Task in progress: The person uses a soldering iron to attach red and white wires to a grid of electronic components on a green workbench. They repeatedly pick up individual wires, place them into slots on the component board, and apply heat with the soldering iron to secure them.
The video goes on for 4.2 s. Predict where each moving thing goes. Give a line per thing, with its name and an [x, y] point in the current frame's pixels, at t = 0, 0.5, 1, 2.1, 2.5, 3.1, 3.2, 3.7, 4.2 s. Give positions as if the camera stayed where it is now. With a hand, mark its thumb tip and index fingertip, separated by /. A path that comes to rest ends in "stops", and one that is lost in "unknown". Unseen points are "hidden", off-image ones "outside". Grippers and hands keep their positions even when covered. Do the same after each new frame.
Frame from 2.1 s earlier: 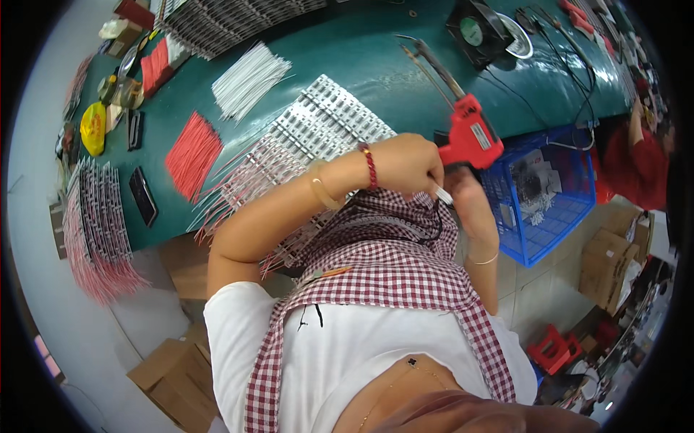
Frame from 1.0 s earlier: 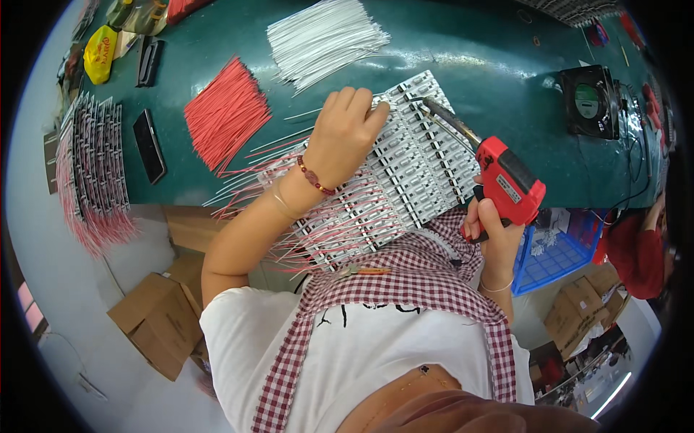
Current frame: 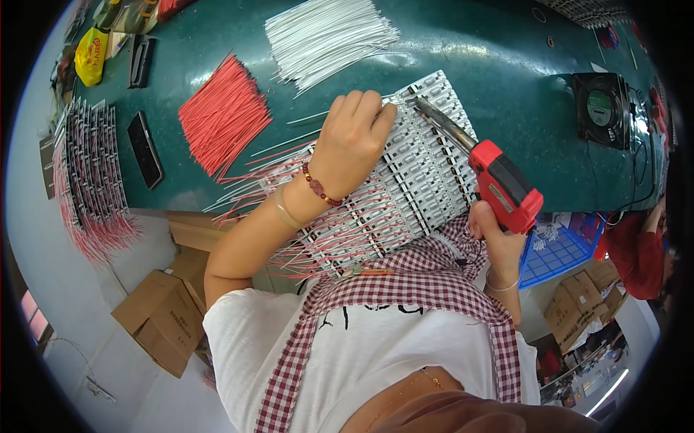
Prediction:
red soldering gun: [488, 162] [500, 161] [517, 162] [480, 161] [489, 163] [490, 175] [490, 175] [488, 177] [494, 184]
small bunch of white wires: [390, 102] [379, 97] [391, 93] [389, 101] [388, 101] [400, 115] [401, 114] [399, 115] [404, 121]
left hand: [377, 123]/[393, 108] [367, 101]/[371, 96] [382, 91]/[384, 87] [376, 120]/[392, 106] [376, 118]/[392, 105] [383, 132]/[399, 118] [383, 129]/[398, 115] [383, 126]/[396, 117] [386, 136]/[401, 122]
right hand: [470, 207]/[480, 192] [487, 202]/[489, 185] [501, 200]/[500, 183] [463, 207]/[476, 188] [472, 208]/[480, 194] [477, 212]/[477, 206] [474, 212]/[476, 211] [468, 219]/[475, 205] [481, 219]/[485, 200]

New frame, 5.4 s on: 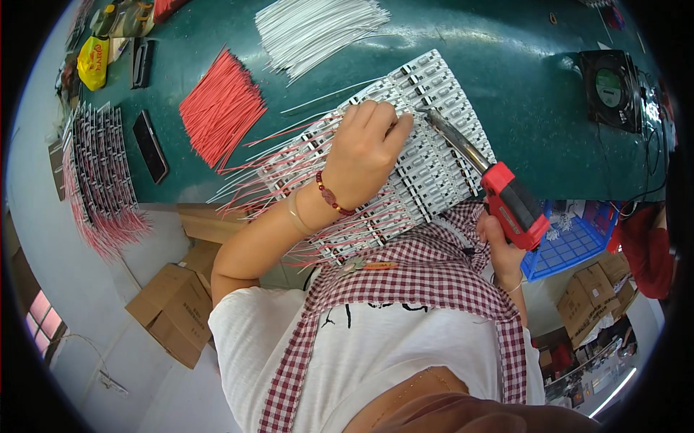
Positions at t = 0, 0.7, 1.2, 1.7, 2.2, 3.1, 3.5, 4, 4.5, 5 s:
red soldering gun: [499, 182] [499, 186] [498, 196] [498, 196] [507, 198] [497, 203] [509, 209] [498, 210] [507, 217] [503, 220]
small bunch of white wires: [411, 116] [411, 116] [416, 125] [416, 124] [414, 123] [420, 134] [421, 135] [425, 143] [426, 143] [430, 151]
left hand: [391, 136]/[409, 117] [392, 131]/[406, 115] [398, 143]/[413, 128] [397, 142]/[411, 126] [396, 141]/[409, 126] [401, 151]/[417, 134] [403, 154]/[417, 135] [407, 159]/[423, 143] [407, 162]/[422, 145] [411, 165]/[426, 152]
right hand: [486, 216]/[486, 201] [485, 221]/[488, 201] [483, 227]/[482, 222] [483, 227]/[483, 225] [483, 233]/[486, 220] [484, 231]/[483, 230] [488, 238]/[493, 220] [476, 241]/[480, 231] [484, 246]/[486, 236] [479, 247]/[483, 239]

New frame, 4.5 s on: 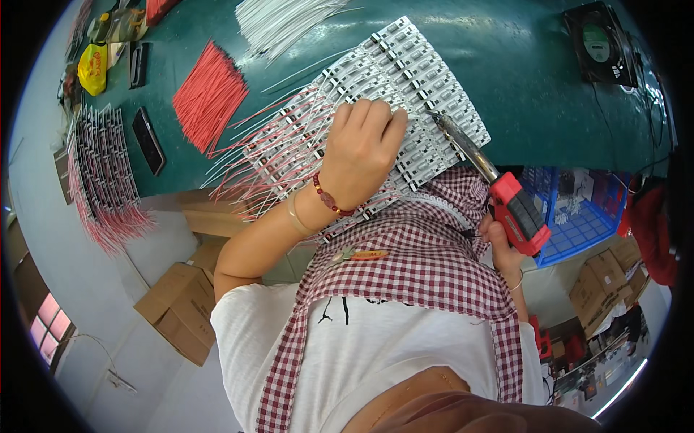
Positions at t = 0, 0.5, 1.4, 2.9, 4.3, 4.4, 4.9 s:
red soldering gun: [506, 192] [503, 195] [497, 200] [505, 215] [535, 204] [536, 205] [526, 208]
small bunch of white wires: [408, 113] [413, 121] [418, 129] [431, 144] hidden hidden hidden
single white wire: hidden hidden hidden hidden [342, 5] [343, 7] [407, 74]
left hand: [390, 133]/[403, 115] [395, 136]/[409, 122] [400, 143]/[414, 129] [415, 153]/[423, 150] [341, 6]/[334, 6] [341, 6]/[333, 6] [401, 75]/[404, 73]
right hand: [483, 224]/[485, 213] [479, 226]/[482, 216] [477, 231]/[479, 221] [481, 240]/[482, 231] [517, 232]/[515, 204] [517, 232]/[515, 203] [505, 234]/[504, 208]

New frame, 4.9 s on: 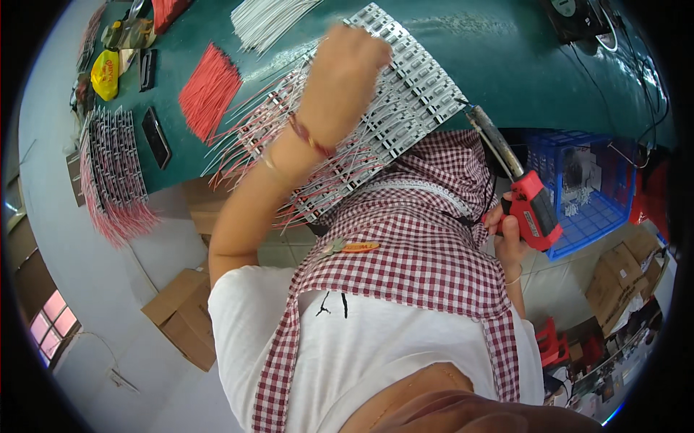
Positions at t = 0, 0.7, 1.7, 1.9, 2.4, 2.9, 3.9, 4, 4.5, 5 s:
red soldering gun: [528, 191] [495, 197] [510, 199] [532, 187] [562, 141] [558, 113] [548, 103] [553, 107] [557, 102] [556, 100]
single white wire: [385, 56] [419, 125] [422, 123] hidden hidden hidden hidden hidden hidden hidden
small bunch of red wires: hidden hidden hidden hidden hidden [199, 75] [172, 70] [142, 82] [202, 65] [209, 72]
left hand: [379, 58]/[381, 55] [407, 121]/[403, 120] [409, 118]/[404, 117] [408, 122]/[404, 113] [217, 76]/[209, 68] [204, 73]/[201, 73] [173, 72]/[174, 71] [145, 81]/[157, 77] [205, 66]/[211, 46] [209, 76]/[216, 62]
right hand: [507, 219]/[505, 193] [476, 223]/[477, 217] [485, 222]/[485, 215] [514, 214]/[509, 187] [554, 170]/[536, 146] [562, 148]/[532, 125] [550, 126]/[523, 113] [554, 130]/[528, 116] [558, 125]/[530, 112] unknown

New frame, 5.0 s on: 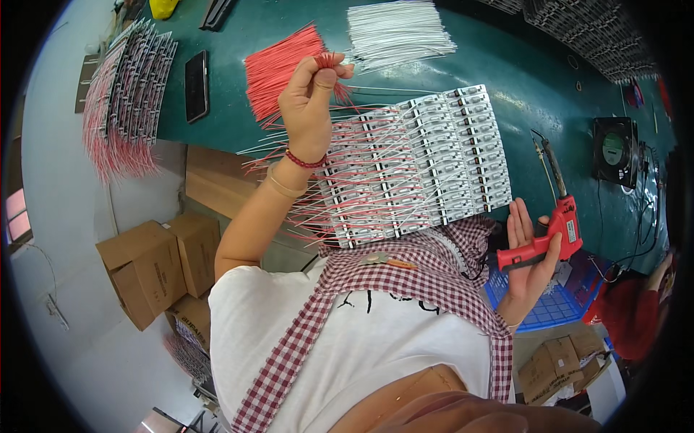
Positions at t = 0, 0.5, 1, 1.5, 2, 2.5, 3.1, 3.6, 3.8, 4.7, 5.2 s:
red soldering gun: [564, 214] [565, 213] [559, 201] [513, 164] [513, 168] [516, 174] [529, 182] [516, 192] [514, 191] [516, 197] [513, 207]
small bunch of red wires: [329, 64] [326, 76] [393, 105] [392, 103] [395, 109] [395, 107] [396, 105] [400, 116] [400, 116] [399, 117] [404, 127]
left hand: [330, 68]/[339, 59] [326, 76]/[335, 73] [418, 105]/[438, 95] [420, 111]/[438, 96] [422, 113]/[442, 101] [422, 114]/[441, 102] [424, 114]/[442, 102] [430, 125]/[447, 113] [430, 126]/[448, 113] [431, 125]/[448, 113] [436, 138]/[453, 124]

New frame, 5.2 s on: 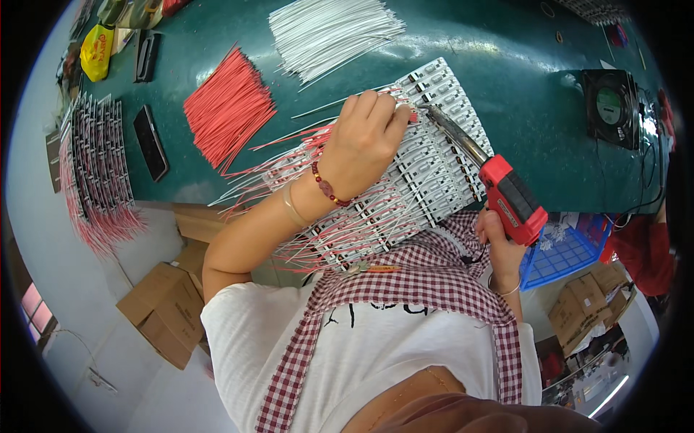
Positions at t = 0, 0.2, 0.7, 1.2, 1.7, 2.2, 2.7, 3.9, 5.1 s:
red soldering gun: [498, 176] [491, 178] [506, 180] [497, 175] [508, 185] [498, 185] [509, 188] [500, 194] [507, 195]
small bunch of red wires: [358, 128] [359, 129] [360, 128] [359, 127] [361, 129] [368, 141] [366, 141] [371, 145] [372, 144]
left hand: [395, 129]/[410, 110] [396, 129]/[410, 112] [394, 128]/[409, 111] [395, 127]/[409, 108] [393, 131]/[410, 110] [396, 135]/[412, 116] [396, 134]/[410, 118] [396, 141]/[416, 124] [401, 141]/[414, 123]
right hand: [476, 218]/[483, 205] [473, 217]/[480, 205] [488, 215]/[491, 196] [478, 213]/[485, 198] [491, 217]/[491, 194] [483, 218]/[487, 202] [492, 221]/[495, 198] [485, 226]/[488, 205] [490, 228]/[494, 202]

